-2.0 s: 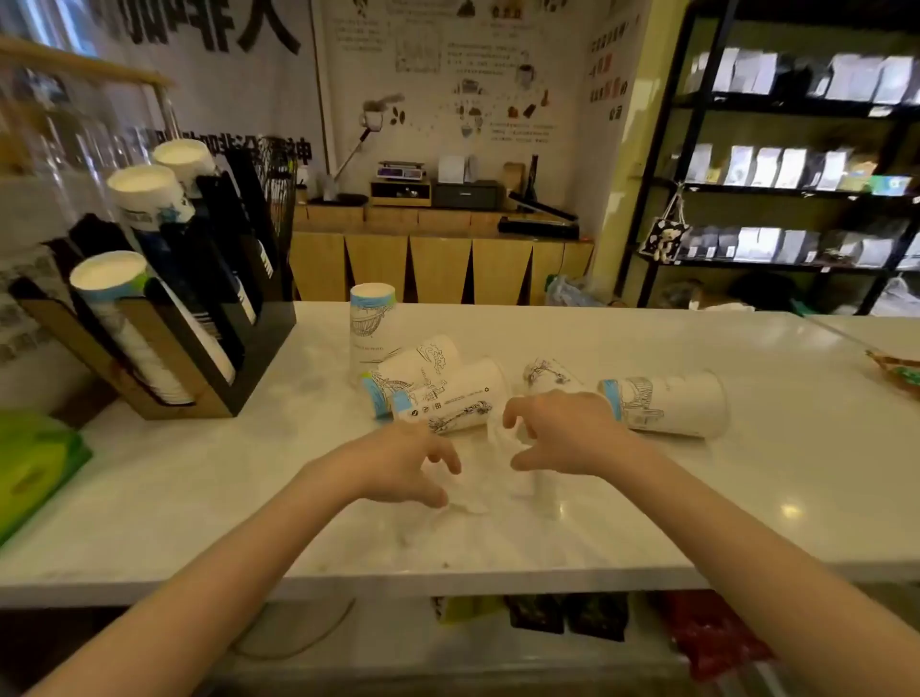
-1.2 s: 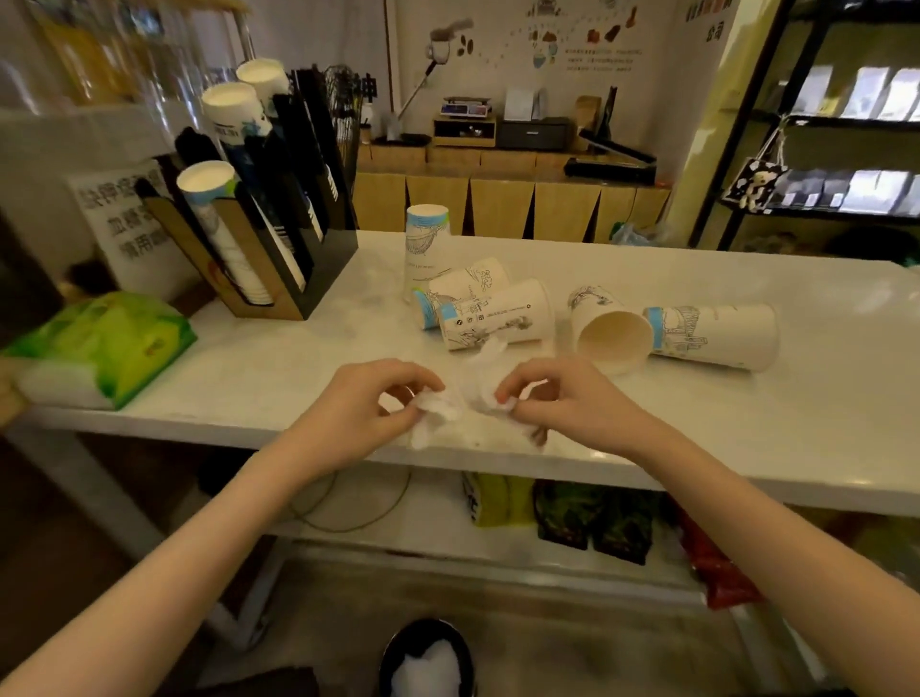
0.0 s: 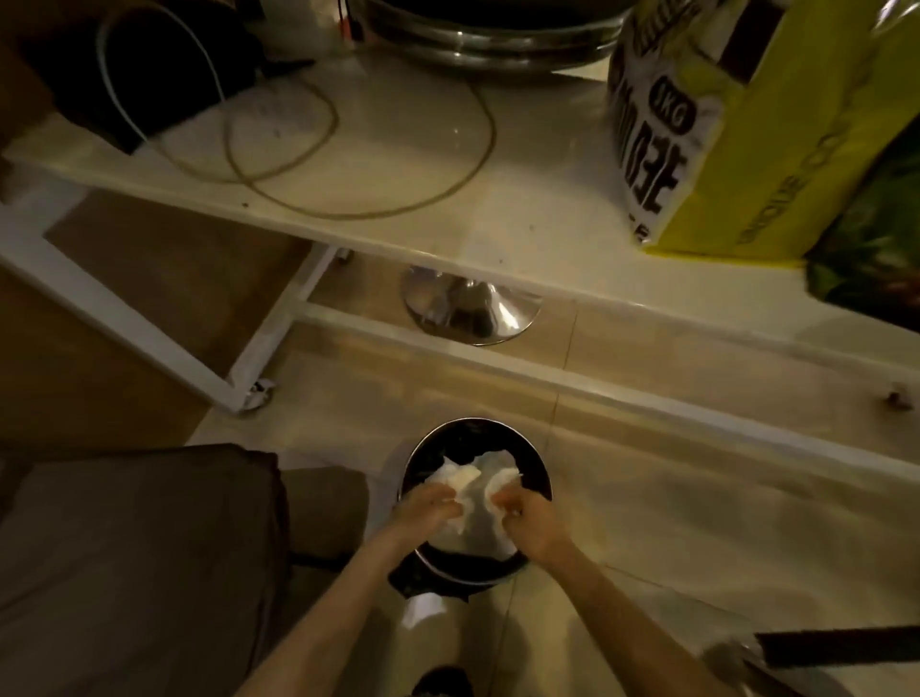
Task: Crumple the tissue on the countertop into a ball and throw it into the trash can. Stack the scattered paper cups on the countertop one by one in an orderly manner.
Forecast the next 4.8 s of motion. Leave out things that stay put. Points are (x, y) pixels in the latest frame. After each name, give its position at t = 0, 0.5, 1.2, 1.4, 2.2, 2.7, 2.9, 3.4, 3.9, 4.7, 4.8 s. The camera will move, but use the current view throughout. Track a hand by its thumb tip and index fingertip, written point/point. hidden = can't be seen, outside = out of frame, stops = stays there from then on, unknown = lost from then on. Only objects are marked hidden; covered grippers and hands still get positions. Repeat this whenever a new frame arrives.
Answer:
right hand: (507, 516)/(492, 503) (525, 512)/(515, 491) unknown

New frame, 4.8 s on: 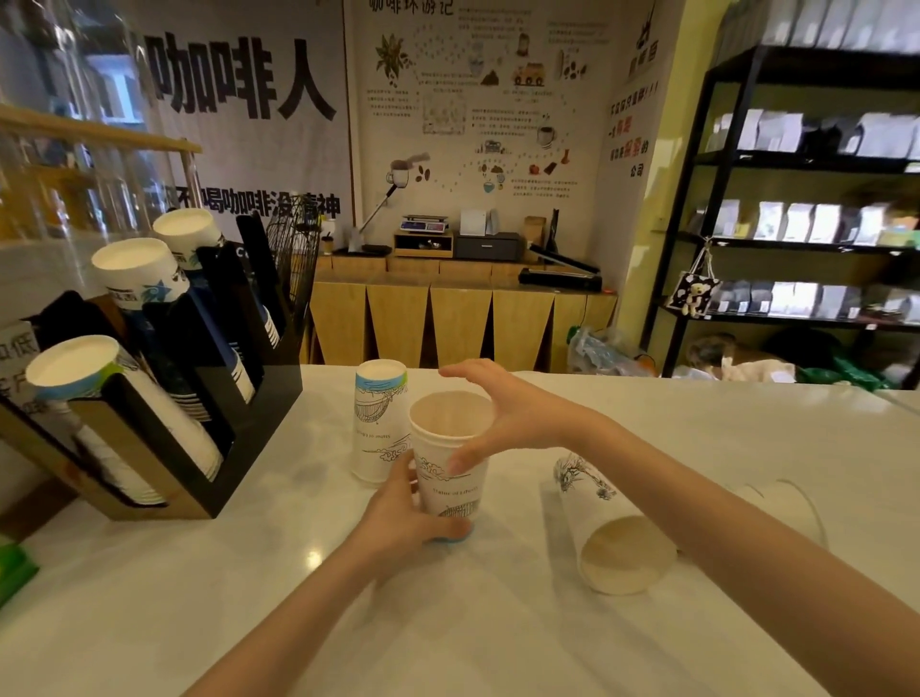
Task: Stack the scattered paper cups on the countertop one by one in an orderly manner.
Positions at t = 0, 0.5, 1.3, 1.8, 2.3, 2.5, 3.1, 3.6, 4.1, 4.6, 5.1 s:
white paper cup with blue band: (450, 477) (456, 474) (456, 474) (456, 474) (456, 474) (456, 474) (456, 474) (456, 483) (465, 424) (453, 286) (388, 341)
white paper cup with sketch print: (611, 525) (611, 525) (629, 524) (567, 325) (439, 372) (447, 394) (452, 427) hidden hidden hidden hidden
white paper cup with blue band: (776, 514) (776, 514) (740, 511) (651, 402) (569, 240) (524, 260) (458, 391) (457, 403) hidden hidden hidden
left hand: (473, 530)/(426, 452) (637, 489)/(631, 417) (632, 572)/(676, 490) (601, 341)/(548, 216) (465, 366)/(417, 299) (475, 413)/(425, 347) (475, 436)/(441, 372) (478, 447)/(420, 359) (462, 382)/(458, 339) (399, 324)/(359, 272) (390, 396)/(352, 376)
right hand: (443, 459)/(438, 365) (663, 449)/(668, 400) (761, 527)/(755, 481) (656, 376)/(672, 331) (583, 196)/(617, 171) (529, 223)/(564, 188) (442, 418)/(459, 345) (458, 455)/(463, 368) (461, 476)/(462, 418) (465, 284)/(489, 235) (376, 323)/(395, 275)

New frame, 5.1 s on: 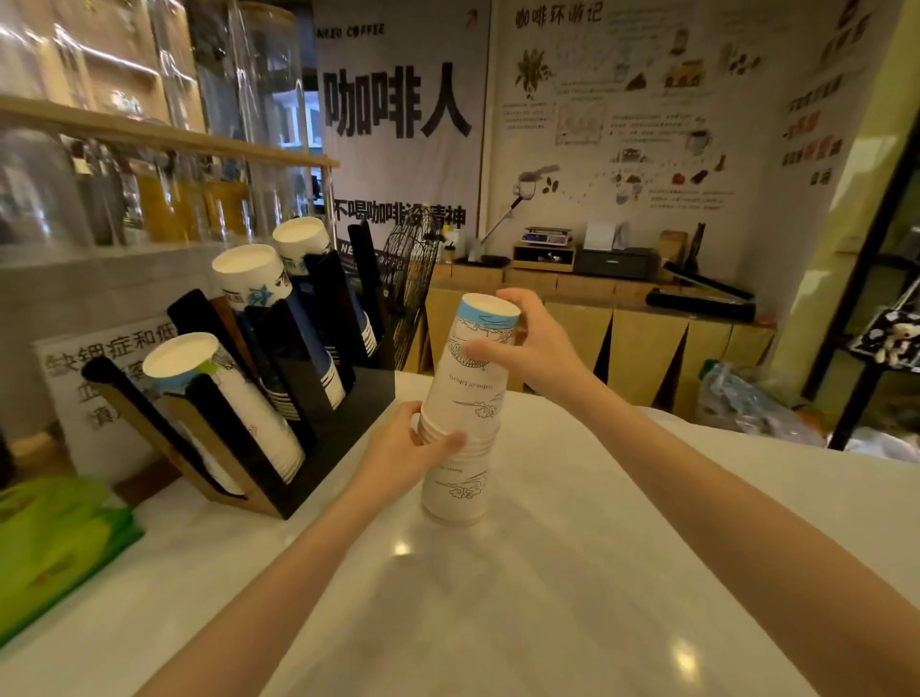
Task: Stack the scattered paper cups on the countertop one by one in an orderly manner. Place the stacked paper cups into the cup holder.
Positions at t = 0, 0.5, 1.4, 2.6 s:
white paper cup with blue band: (471, 368) (457, 427) (451, 406) (137, 271)
left hand: (466, 430)/(433, 399) (462, 490)/(427, 466) (446, 467)/(423, 422) (142, 364)/(161, 310)
right hand: (460, 346)/(489, 294) (438, 411)/(460, 354) (435, 461)/(459, 415) (122, 350)/(178, 293)

